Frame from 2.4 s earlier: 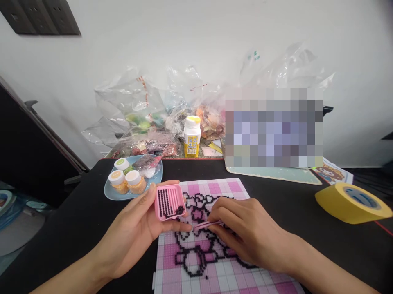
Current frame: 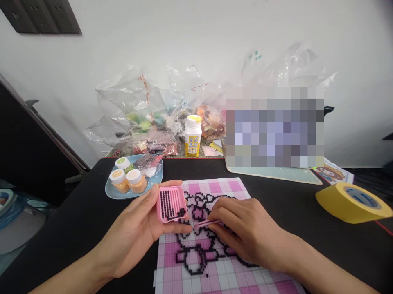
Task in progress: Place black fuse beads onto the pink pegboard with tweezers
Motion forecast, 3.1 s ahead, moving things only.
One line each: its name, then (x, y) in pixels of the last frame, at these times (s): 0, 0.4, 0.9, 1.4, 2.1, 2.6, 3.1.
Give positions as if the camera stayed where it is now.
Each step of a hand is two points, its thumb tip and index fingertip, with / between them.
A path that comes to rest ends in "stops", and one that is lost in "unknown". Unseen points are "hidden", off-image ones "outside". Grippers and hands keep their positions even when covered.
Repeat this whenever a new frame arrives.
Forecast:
pink tweezers: (209, 223) (209, 223) (208, 223) (208, 222) (210, 222) (209, 221) (211, 214)
right hand: (212, 221)/(213, 225) (211, 222)/(213, 225) (210, 221)/(211, 225) (211, 222)/(211, 223) (212, 220)/(212, 223) (211, 222)/(211, 223) (218, 216)/(212, 212)

